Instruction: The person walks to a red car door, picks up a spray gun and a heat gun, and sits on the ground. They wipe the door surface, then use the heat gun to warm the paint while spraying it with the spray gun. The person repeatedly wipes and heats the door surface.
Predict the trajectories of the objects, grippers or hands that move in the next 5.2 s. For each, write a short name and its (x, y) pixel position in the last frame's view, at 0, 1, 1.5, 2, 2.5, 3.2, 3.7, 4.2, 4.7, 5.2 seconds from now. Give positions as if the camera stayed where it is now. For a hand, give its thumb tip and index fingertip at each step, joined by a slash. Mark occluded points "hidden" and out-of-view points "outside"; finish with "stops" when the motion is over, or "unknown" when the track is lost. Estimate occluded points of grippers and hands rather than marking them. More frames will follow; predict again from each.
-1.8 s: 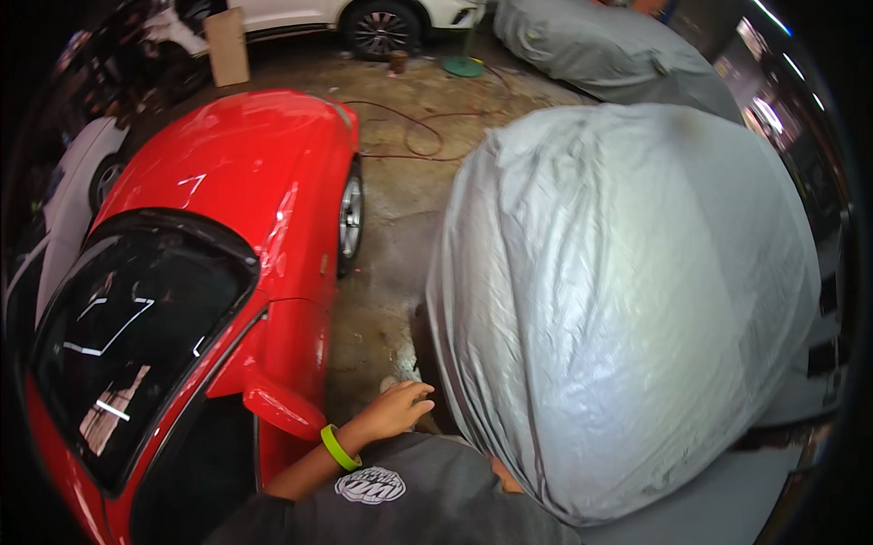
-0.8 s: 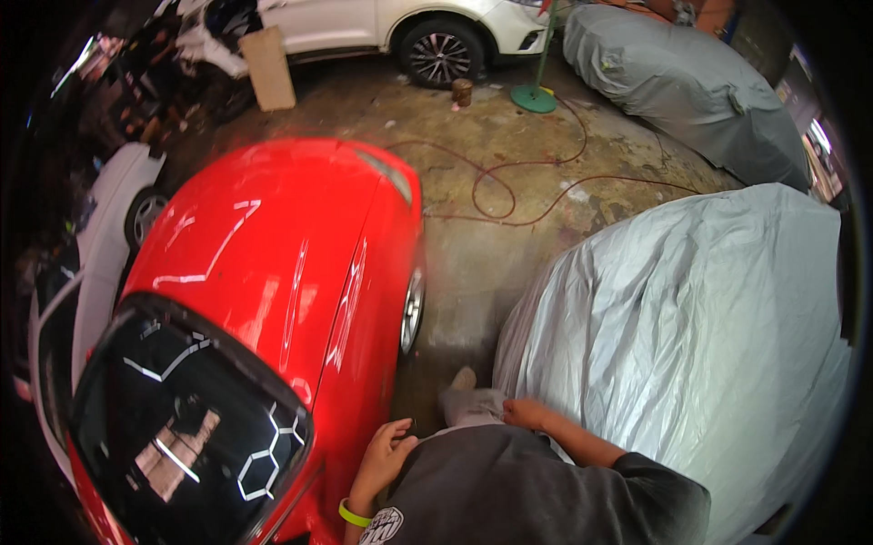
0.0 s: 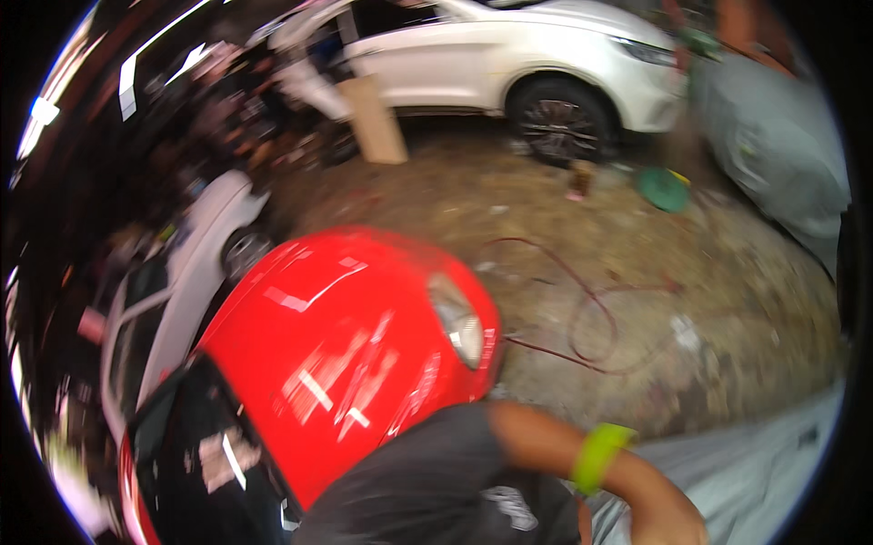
left hand: outside (690, 273)/(679, 275) (810, 250)/(802, 250) (823, 269)/(817, 267) (838, 270)/(833, 271) unknown
right hand: (555, 496)/(556, 496) (752, 401)/(746, 406) (816, 362)/(812, 365) (806, 395)/(807, 390) unknown

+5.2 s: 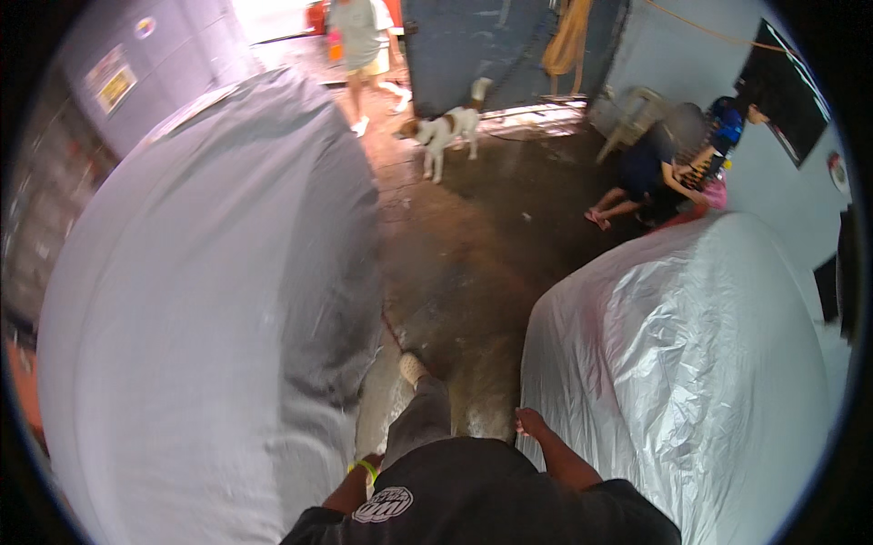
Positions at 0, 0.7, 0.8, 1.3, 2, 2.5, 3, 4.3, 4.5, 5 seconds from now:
left hand: (388, 459)/(388, 456) (379, 288)/(383, 310) (383, 281)/(384, 302) (370, 193)/(375, 215) (374, 118)/(380, 139) (365, 92)/(368, 106) (357, 83)/(362, 88) (307, 66)/(303, 74) (303, 59)/(305, 66) (288, 52)/(287, 57)
right hand: (515, 409)/(514, 420) (507, 326)/(502, 344) (509, 324)/(503, 341) (504, 230)/(501, 249) (487, 160)/(484, 175) (452, 118)/(451, 129) (407, 72)/(409, 80) (332, 46)/(337, 50) (332, 47)/(335, 51) (306, 30)/(308, 32)

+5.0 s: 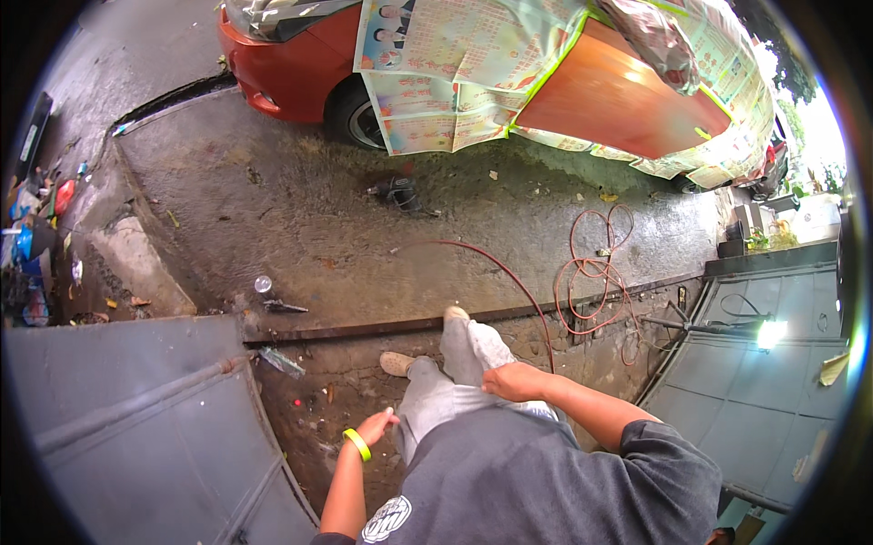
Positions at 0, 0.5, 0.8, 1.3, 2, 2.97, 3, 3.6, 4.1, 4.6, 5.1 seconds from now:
metal spray gun with paint cup: (269, 298) (269, 298) (269, 298) (269, 298) (269, 298) (336, 310) (334, 307) (360, 361) (467, 398) (485, 419) (533, 447)
dark red air hose: (516, 279) (516, 279) (516, 279) (516, 279) (539, 302) (538, 380) (536, 378) (550, 430) (570, 444) (580, 450) (577, 473)
left hand: (389, 410)/(397, 421) (331, 363)/(335, 367) (329, 354)/(333, 360) (331, 350)/(339, 360) (274, 310)/(274, 321) (340, 324)/(343, 326) (339, 322)/(342, 324) (347, 366)/(367, 364) (441, 404)/(456, 389) (461, 433)/(476, 416) (495, 482)/(526, 448)
right hand: (485, 390)/(490, 387) (405, 287)/(405, 290) (395, 273)/(392, 270) (386, 287)/(393, 291) (404, 251)/(401, 246) (396, 346)/(402, 330) (396, 353)/(402, 337) (482, 423)/(485, 410) (518, 460)/(519, 442) (519, 470)/(512, 453) (534, 478)/(519, 497)

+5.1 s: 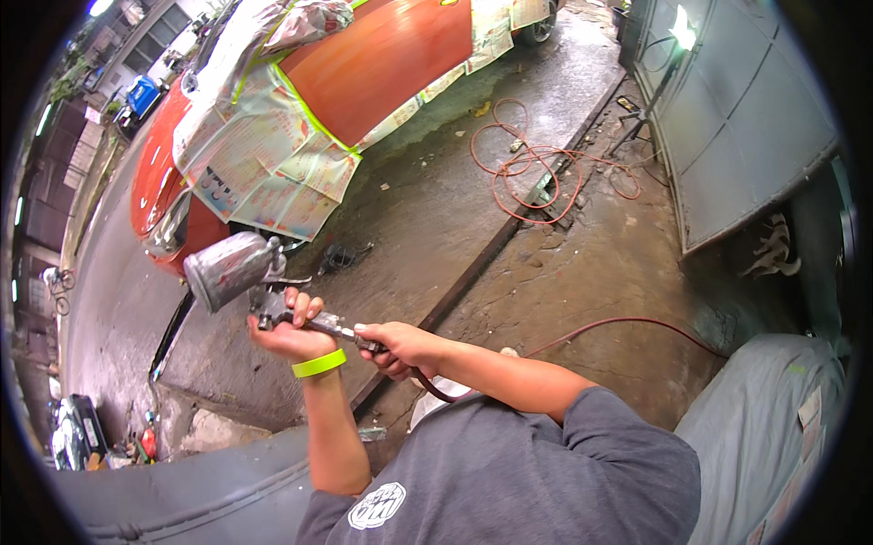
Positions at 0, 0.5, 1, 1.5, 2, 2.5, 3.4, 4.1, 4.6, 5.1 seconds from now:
metal spray gun with paint cup: (262, 289) (304, 264) (335, 192) (332, 135) (338, 115) (392, 100) (426, 86) (443, 81) (518, 70) (607, 118)
dark red air hose: (607, 322) (658, 321) (693, 287) (645, 174) (568, 122) (460, 112) (482, 96) (590, 93) (658, 117) (599, 189)
left hand: (244, 317)/(275, 296) (294, 289)/(321, 270) (339, 214)/(361, 206) (342, 152)/(349, 153) (345, 129)/(347, 135) (402, 124)/(383, 135) (432, 122)/(426, 120) (441, 164)/(428, 147) (459, 241)/(451, 236) (440, 261)/(433, 254)
right hand: (357, 328)/(371, 356) (401, 321)/(405, 334) (437, 254)/(439, 249) (408, 194)/(420, 192) (398, 167)/(409, 168) (421, 140)/(405, 131) (426, 110)/(429, 127) (441, 111)/(437, 100) (511, 99)/(507, 84) (601, 149)/(613, 158)

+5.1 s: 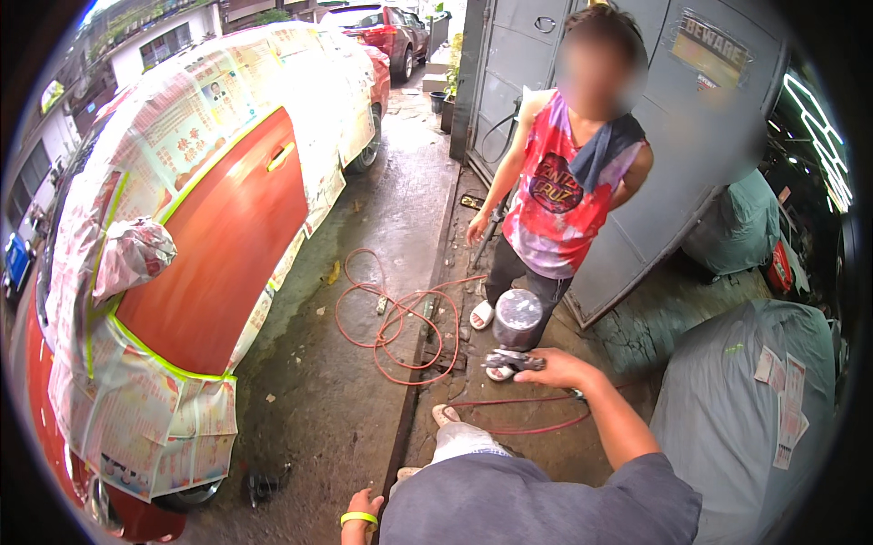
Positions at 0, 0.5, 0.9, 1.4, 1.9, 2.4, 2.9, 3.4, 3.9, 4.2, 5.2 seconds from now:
metal spray gun with paint cup: (516, 343) (629, 381) (586, 371) (528, 334) (511, 277) (441, 296) (389, 346) (373, 363) stops
dark red air hose: (532, 429) (519, 431) (546, 437) (570, 368) (505, 346) (454, 322) (457, 330) (425, 366) (489, 391) stops
left hand: (383, 499)/(370, 491) (384, 495)/(372, 487) (393, 501)/(388, 501) (391, 465)/(389, 479) (377, 465)/(376, 469) (405, 433)/(394, 448) (416, 397)/(418, 397) (396, 405)/(400, 407) (395, 384)/(392, 385) (349, 340)/(351, 338) (271, 442)/(259, 448)
right hand: (518, 379)/(524, 366) (630, 416)/(645, 416) (585, 407)/(589, 409) (509, 363)/(511, 366) (507, 318)/(507, 319) (461, 321)/(451, 312) (408, 363)/(401, 363) (383, 382)/(382, 377) (405, 366)/(410, 358) (439, 333)/(440, 327) (433, 347)/(440, 346)

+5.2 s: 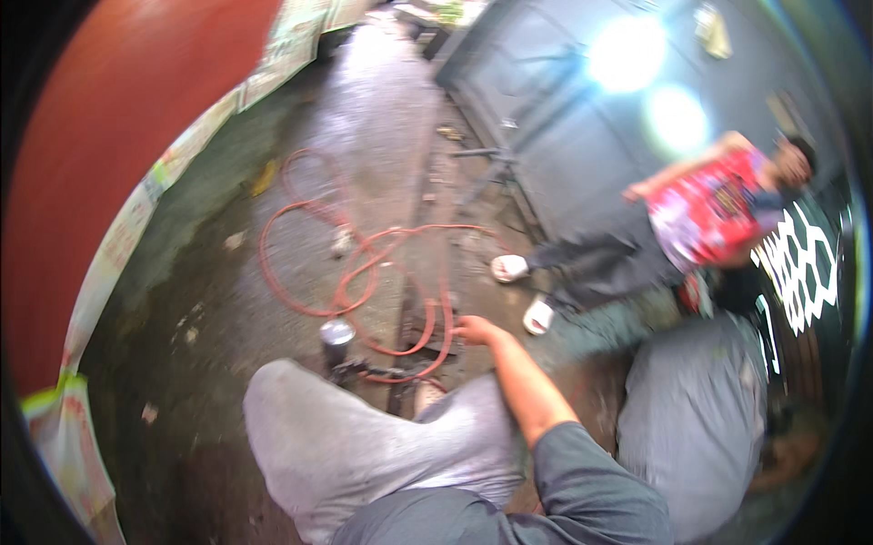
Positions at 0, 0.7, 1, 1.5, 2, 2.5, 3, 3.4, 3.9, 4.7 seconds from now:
dark gray corded heat gun: hidden hidden hidden (340, 199) (406, 261) (378, 246) (312, 265) (358, 371) (359, 304) (245, 271)
left hand: (165, 497)/(150, 509) (198, 410)/(176, 400) (180, 423)/(159, 401) (453, 287)/(428, 246) (473, 326)/(461, 290) (447, 312)/(439, 295) (388, 319)/(398, 295) (410, 381)/(421, 341) (417, 339)/(396, 304) (322, 284)/(321, 263)
right hand: (448, 334)/(453, 331) (412, 329)/(413, 319) (380, 322)/(373, 304) (479, 300)/(490, 266) (495, 301)/(485, 302) (468, 313)/(485, 286) (499, 287)/(489, 281) (541, 289)/(538, 284) (562, 314)/(559, 301) (613, 311)/(604, 309)

